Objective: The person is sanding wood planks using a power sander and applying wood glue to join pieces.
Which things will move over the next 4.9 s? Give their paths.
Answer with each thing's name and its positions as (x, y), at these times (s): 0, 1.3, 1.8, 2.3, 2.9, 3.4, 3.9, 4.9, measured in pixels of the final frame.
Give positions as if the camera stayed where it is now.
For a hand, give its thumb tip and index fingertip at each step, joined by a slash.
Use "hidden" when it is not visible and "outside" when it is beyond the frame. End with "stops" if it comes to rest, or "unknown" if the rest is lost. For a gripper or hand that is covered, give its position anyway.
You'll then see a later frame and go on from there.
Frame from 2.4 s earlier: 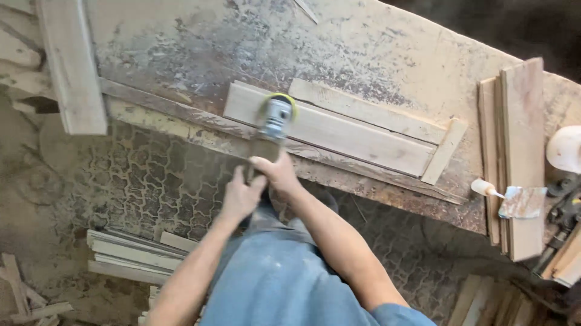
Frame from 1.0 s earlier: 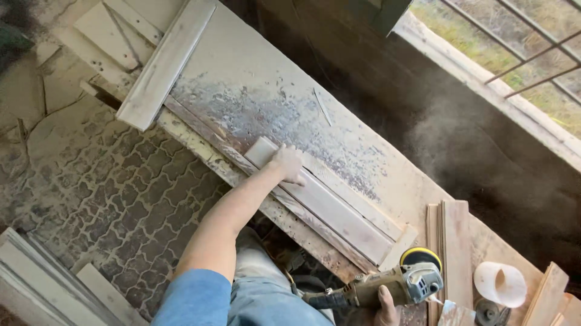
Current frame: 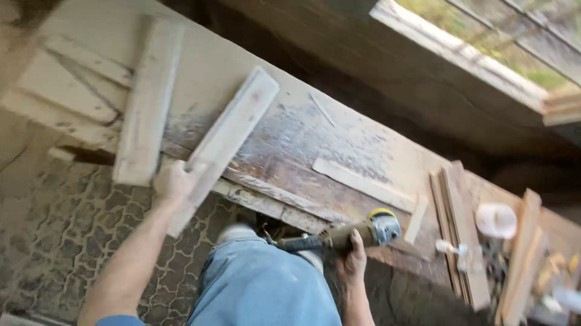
power sander with yellow-rimmed disc: (357, 235) (398, 265) (417, 241) (409, 226) (401, 228) (417, 233) stops
pale sanded wood plank: (223, 147) (242, 145) (352, 192) (398, 195) (398, 195) (405, 196) (410, 204) (344, 300)
small stack of pale planks: (150, 100) (262, 147) (365, 197) (417, 192) (417, 192) (423, 191) (418, 207) (338, 271)
left hand: (200, 163)/(187, 171) (223, 204)/(214, 200) (324, 222)/(313, 207) (387, 272)/(389, 256) (386, 268)/(377, 256) (380, 221)/(361, 202) (403, 223)/(384, 210) outside/(324, 323)
right hand: (354, 233)/(348, 228) (413, 274)/(401, 251) (417, 251)/(412, 234) (404, 221)/(420, 232) (507, 236)/(526, 234) (525, 247)/(549, 247) (426, 264)/(426, 254) (353, 291)/(340, 282)

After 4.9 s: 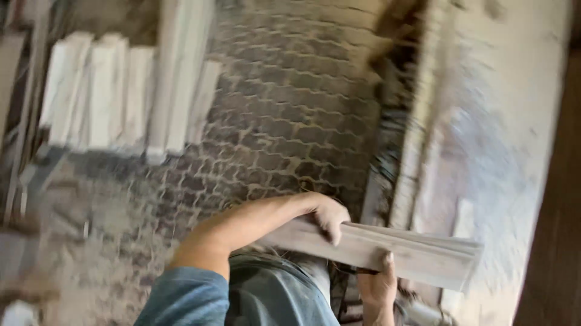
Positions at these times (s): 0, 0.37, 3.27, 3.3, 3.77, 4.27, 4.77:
pale sanded wood plank: (368, 249) (242, 225) hidden hidden hidden hidden hidden
small stack of pale planks: (381, 237) (255, 229) hidden hidden hidden hidden hidden
left hand: (332, 245)/(339, 236) (221, 276)/(218, 236) (192, 142)/(197, 130) (198, 143)/(201, 128) (244, 157)/(244, 138) (271, 220)/(265, 208) (318, 239)/(315, 223)
right hand: (392, 255)/(382, 241) (267, 202)/(266, 200) (229, 259)/(225, 258) (231, 261)/(228, 260) outside outside outside

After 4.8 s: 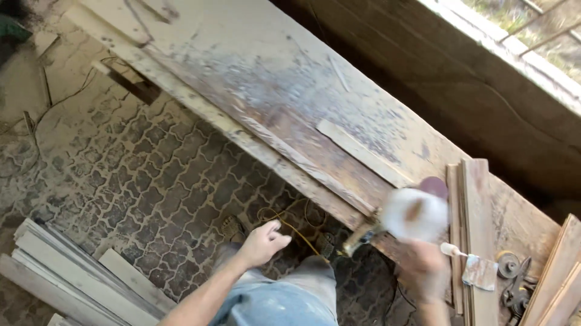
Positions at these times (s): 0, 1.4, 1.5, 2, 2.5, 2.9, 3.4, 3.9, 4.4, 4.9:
white plastic cup of sawdust: (414, 216) (228, 145) (240, 136) (250, 121) (256, 121) (256, 122) (257, 122) (250, 120) (198, 126) (233, 107)
thin wooden stick: (339, 73) (349, 91) (352, 90) (357, 96) (349, 102) (353, 91) (282, 177) stops
left hand: (285, 241)/(277, 234) (208, 152)/(209, 155) (219, 143)/(219, 147) (229, 129)/(233, 134) (235, 128)/(239, 133) (235, 131)/(238, 135) (236, 130)/(239, 133) (229, 127)/(231, 130) (180, 134)/(184, 139) (203, 75)/(194, 74)
right hand: (406, 244)/(407, 246) (349, 112)/(353, 113) (350, 112)/(353, 110) (353, 121)/(356, 116) (353, 118)/(350, 120) (354, 95)/(364, 93) (373, 146)/(386, 149) (348, 122)/(367, 117) (320, 126)/(343, 106) (278, 79)/(290, 68)

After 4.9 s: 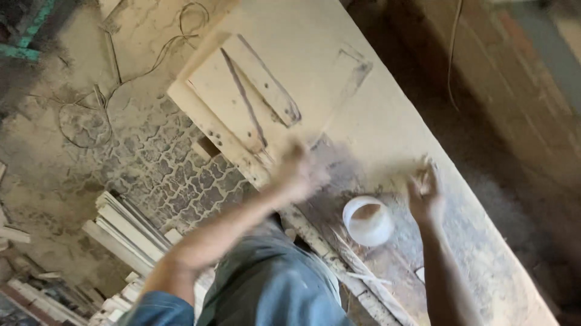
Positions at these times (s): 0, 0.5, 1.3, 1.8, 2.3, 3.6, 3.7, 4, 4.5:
white plastic cup of sawdust: (368, 221) (368, 221) (368, 221) (368, 221) (368, 221) (375, 263) (372, 260) (355, 225) (430, 219)
left hand: (323, 162)/(307, 144) (314, 161)/(280, 127) (259, 33)/outside (280, 9)/outside (351, 118)/(332, 95) (243, 62)/(237, 38) (251, 57)/(243, 31) (295, 74)/(309, 37) (316, 120)/(303, 83)
right hand: (409, 180)/(430, 163) (419, 238)/(439, 231) unknown

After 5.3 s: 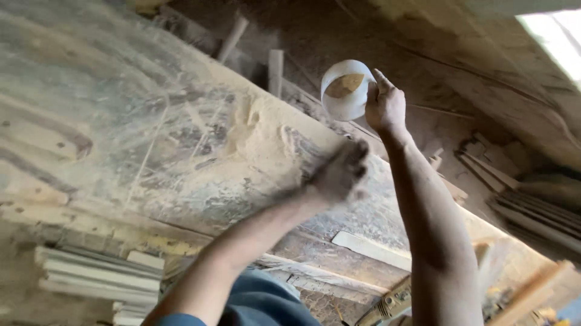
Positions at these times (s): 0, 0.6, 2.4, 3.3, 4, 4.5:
white plastic cup of sawdust: (348, 90) (306, 83) hidden (445, 179) stops
stained square metal scraper: hidden hidden hidden (504, 301) (492, 259) (515, 269)
wood plank with reddish grain: (490, 267) (490, 267) (490, 267) (490, 267) (490, 267) (503, 240)
left hand: (372, 199)/(369, 163) (307, 147)/(268, 129) (348, 190)/(350, 159) (238, 223)/(233, 214) (445, 276)/(442, 263) (447, 263)/(454, 253)
right hand: (370, 86)/(372, 71) (325, 82)/(320, 75) unknown

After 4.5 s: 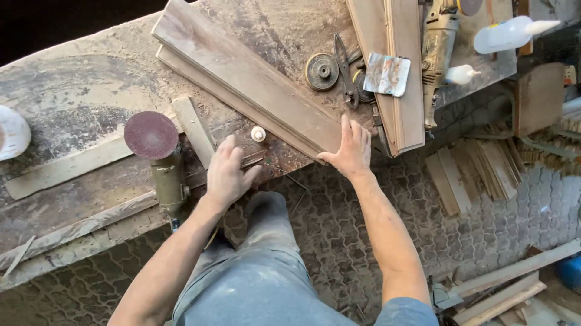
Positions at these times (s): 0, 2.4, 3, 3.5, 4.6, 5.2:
power sander with yellow-rimmed disc: (165, 177) (61, 322) outside outside outside hidden
wood plank with reddish grain: (256, 79) (328, 38) stops
wood plank with dark knot: hidden (264, 71) (181, 188) (58, 179) (64, 178) (64, 178)
small white glue bottle: (258, 134) (258, 134) (258, 134) (258, 134) (258, 134) (199, 118)
left hand: (257, 167)/(239, 151) (109, 294)/(89, 296) outside outside (34, 252)/(29, 254) (145, 174)/(131, 159)
right hand: (319, 155)/(346, 113) (308, 111)/(332, 111) (210, 202)/(241, 190) (95, 187)/(96, 155) (170, 216)/(179, 201) (214, 123)/(221, 104)

